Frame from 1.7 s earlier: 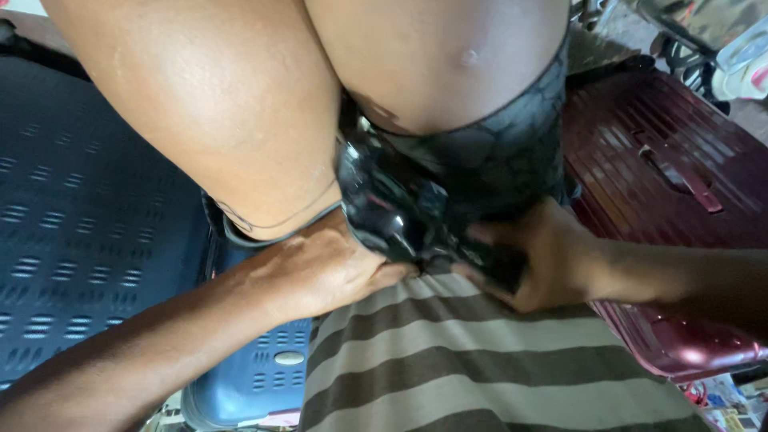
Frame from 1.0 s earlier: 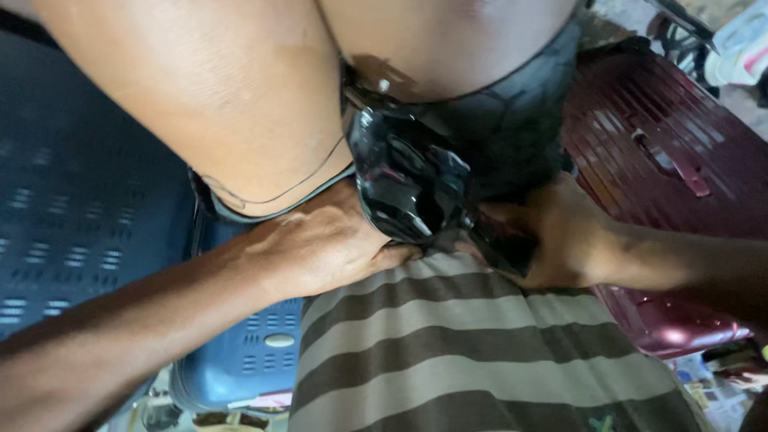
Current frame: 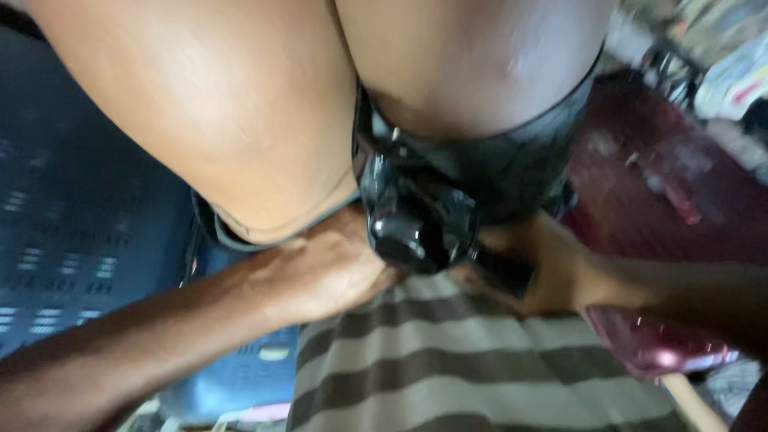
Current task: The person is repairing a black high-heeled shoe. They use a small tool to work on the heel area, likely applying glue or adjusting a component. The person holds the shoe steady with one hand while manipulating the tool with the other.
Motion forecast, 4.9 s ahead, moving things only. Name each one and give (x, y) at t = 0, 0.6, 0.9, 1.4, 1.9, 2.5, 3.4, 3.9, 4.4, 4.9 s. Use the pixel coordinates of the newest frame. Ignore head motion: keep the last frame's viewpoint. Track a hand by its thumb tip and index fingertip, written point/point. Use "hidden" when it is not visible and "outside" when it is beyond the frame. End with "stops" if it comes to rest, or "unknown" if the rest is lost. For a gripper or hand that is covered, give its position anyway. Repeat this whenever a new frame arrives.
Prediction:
black high-heeled shoe: (426, 222) (407, 224) (411, 211) (414, 213) (413, 212) (448, 172) (443, 155) (446, 164) (445, 160) (437, 157)
left hand: (393, 273)/(389, 262) (393, 270)/(401, 251) (397, 270)/(399, 247) (392, 268)/(397, 249) (398, 269)/(405, 248) (418, 266)/(388, 227) (430, 255)/(393, 201) (419, 256)/(393, 195) (420, 256)/(388, 195) (423, 252)/(391, 187)
right hand: (459, 269)/(454, 252) (456, 273)/(455, 260) (458, 268)/(453, 254) (466, 271)/(456, 255) (453, 272)/(460, 261) (468, 257)/(468, 216) (478, 244)/(464, 214) (460, 258)/(459, 230) (460, 260)/(463, 226) (454, 261)/(458, 236)

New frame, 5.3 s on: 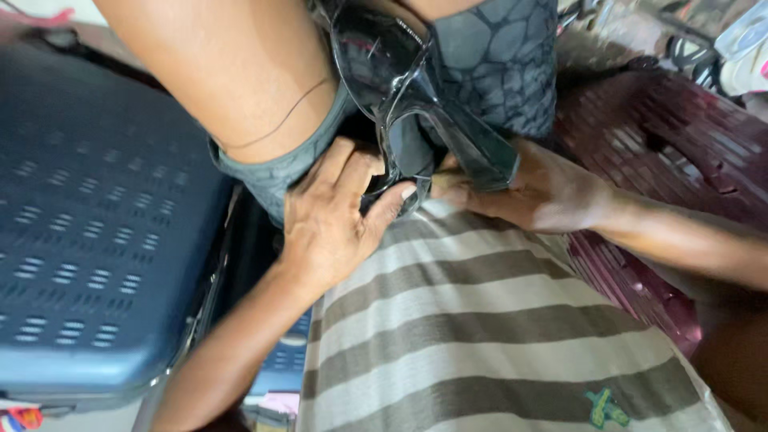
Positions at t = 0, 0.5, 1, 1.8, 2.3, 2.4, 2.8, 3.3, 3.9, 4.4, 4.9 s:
black high-heeled shoe: (402, 94) (409, 92) (426, 112) (326, 81) (353, 100) (313, 109) (229, 147) (350, 127) (391, 116) (399, 119) (399, 107)
wooden-handled stitching awl: (442, 180) (449, 174) (459, 188) (603, 163) hidden hidden hidden hidden hidden (512, 186) (533, 169)
left hand: (409, 190)/(378, 175) (426, 148)/(408, 139) (435, 157)/(415, 138) (367, 130)/(352, 142) (363, 167)/(361, 163) (339, 175)/(328, 180) (266, 189)/(263, 185) (366, 167)/(382, 168) (393, 163)/(404, 155) (403, 168)/(416, 148) (430, 199)/(423, 140)
right hand: (452, 203)/(440, 192) (459, 181)/(454, 205) (479, 212)/(512, 215) (610, 170)/(583, 156) (607, 5)/outside unknown

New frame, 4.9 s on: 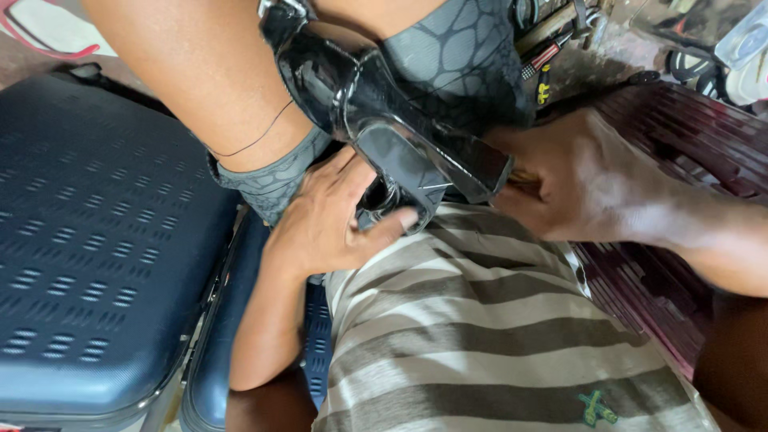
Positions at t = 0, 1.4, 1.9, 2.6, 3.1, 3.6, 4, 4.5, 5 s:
black high-heeled shoe: (372, 120) (393, 133) (399, 128) (391, 132) (450, 134) (457, 125) (462, 118) (479, 120) (468, 149)
wooden-handled stitching awl: (510, 176) (466, 196) (453, 189) (434, 184) (469, 190) (475, 184) (477, 183) (486, 187) (486, 198)
black thread: (257, 140) (257, 140) (257, 140) (257, 140) (298, 113) (261, 142) (232, 166) (258, 151) (261, 154)
left hand: (406, 207)/(398, 151) (406, 237)/(369, 171) (409, 225)/(367, 190) (412, 228)/(351, 199) (288, 174)/(278, 167) (392, 205)/(390, 189) (355, 188)/(345, 179) (371, 199)/(359, 187) (351, 233)/(335, 224)
right hand: (487, 192)/(495, 173) (480, 221)/(523, 216) (451, 210)/(460, 196) (434, 200)/(452, 207) (472, 206)/(478, 204) (480, 198)/(483, 201) (480, 195)/(483, 201) (490, 201)/(485, 197) (503, 215)/(474, 173)

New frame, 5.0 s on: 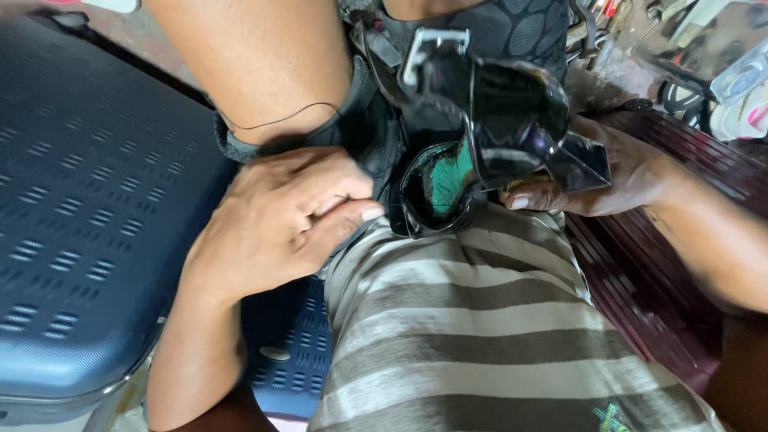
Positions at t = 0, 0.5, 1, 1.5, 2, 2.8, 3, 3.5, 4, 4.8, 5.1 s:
black high-heeled shoe: (492, 138) (452, 119) (443, 113) (431, 113) (430, 120) (401, 100) (406, 101) (433, 118) (453, 123) (380, 111) (386, 106)
wooden-handled stitching awl: (506, 190) (481, 180) (476, 176) (473, 175) (471, 174) (457, 172) (456, 175) (465, 191) (476, 195) (544, 208) (551, 201)
black thread: (288, 116) (393, 191) (239, 123) (396, 190) (397, 189) (227, 130) (233, 136) (228, 148) (275, 161) (444, 218) (449, 208)
left hand: (378, 210)/(363, 199) (374, 173)/(367, 183) (340, 196)/(353, 205) (385, 183)/(394, 172) (388, 189)/(389, 173) (444, 180)/(384, 167) (443, 174)/(393, 165) (444, 179)/(397, 164) (451, 180)/(401, 167) (428, 192)/(387, 169) (386, 192)/(359, 177)
right hand: (522, 208)/(496, 163) (489, 195)/(495, 189) (484, 196)/(495, 191) (479, 199)/(486, 185) (480, 192)/(484, 184) (475, 185)/(476, 196) (472, 185)/(473, 200) (501, 210)/(518, 192) (492, 213)/(512, 210) (556, 228)/(554, 221) (569, 225)/(576, 224)

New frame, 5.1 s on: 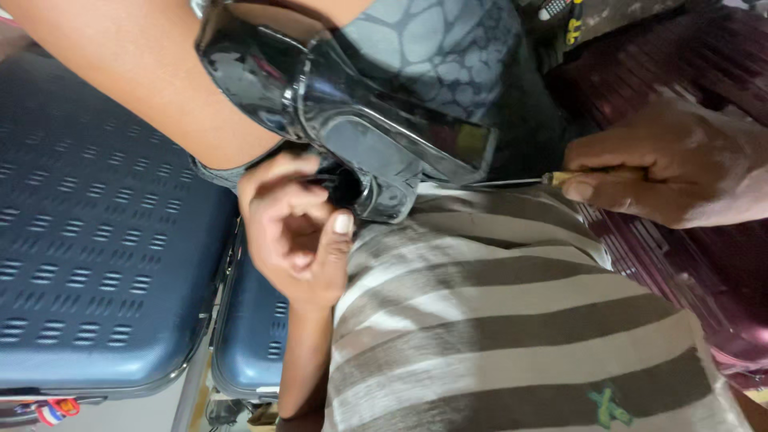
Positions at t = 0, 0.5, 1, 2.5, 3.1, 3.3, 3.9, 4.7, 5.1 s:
black high-heeled shoe: (336, 120) (343, 107) (354, 104) (360, 91) (360, 91) (360, 91) (350, 116) (340, 120) (340, 120)
wooden-handled stitching awl: (557, 179) (544, 192) (489, 240) (585, 149) (570, 100) (554, 115) (490, 175) (535, 181) (525, 182)
black thread: (450, 192) (456, 206) (415, 199) (352, 173) (347, 171) (345, 181) (333, 193) (369, 183) (400, 209)
left hand: (349, 212)/(321, 198) (424, 190)/(423, 178) (396, 197)/(377, 199) (259, 185)/(251, 165) (243, 191)/(245, 168) (243, 197)/(245, 159) (408, 198)/(310, 136) (408, 217)/(320, 179) (379, 242)/(370, 199)
right hand: (577, 206)/(587, 202) (552, 215)/(565, 207) (504, 241)/(471, 248) (559, 167)/(552, 152) (590, 81)/(582, 77) (758, 62)/(758, 38) (458, 193)/(471, 158) (511, 207)/(517, 194) (501, 229)/(503, 225)

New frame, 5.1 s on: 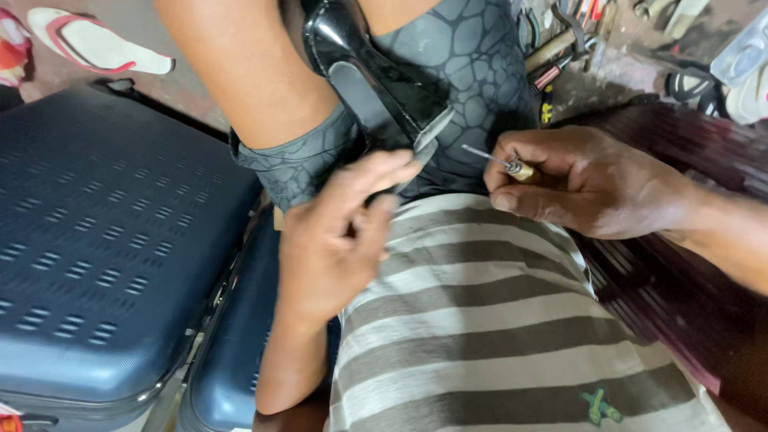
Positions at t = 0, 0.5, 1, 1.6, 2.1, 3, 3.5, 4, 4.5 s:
black high-heeled shoe: (372, 90) (382, 88) (377, 95) (383, 92) (385, 94) (393, 91) (411, 95) (403, 89) (393, 98)
wooden-handled stitching awl: (516, 168) (495, 196) (510, 158) (496, 181) (483, 201) (453, 163) (476, 163) (465, 166) (506, 181)
black thread: (411, 180) (437, 209) (458, 224) (452, 219) (446, 219) (377, 173) (369, 168) (364, 164) (391, 161)
left hand: (393, 202)/(390, 157) (456, 230)/(405, 166) (469, 234)/(405, 158) (473, 238)/(405, 150) (463, 232)/(382, 137) (357, 164)/(342, 167) (401, 161)/(393, 151) (210, 140)/(193, 173) (387, 154)/(370, 143)
right hand: (497, 209)/(499, 209) (465, 220)/(464, 207) (536, 141)/(552, 134) (618, 117)/(614, 104) (492, 214)/(483, 179) (418, 200)/(418, 128) (437, 208)/(436, 132) (421, 205)/(427, 139) (503, 227)/(492, 153)

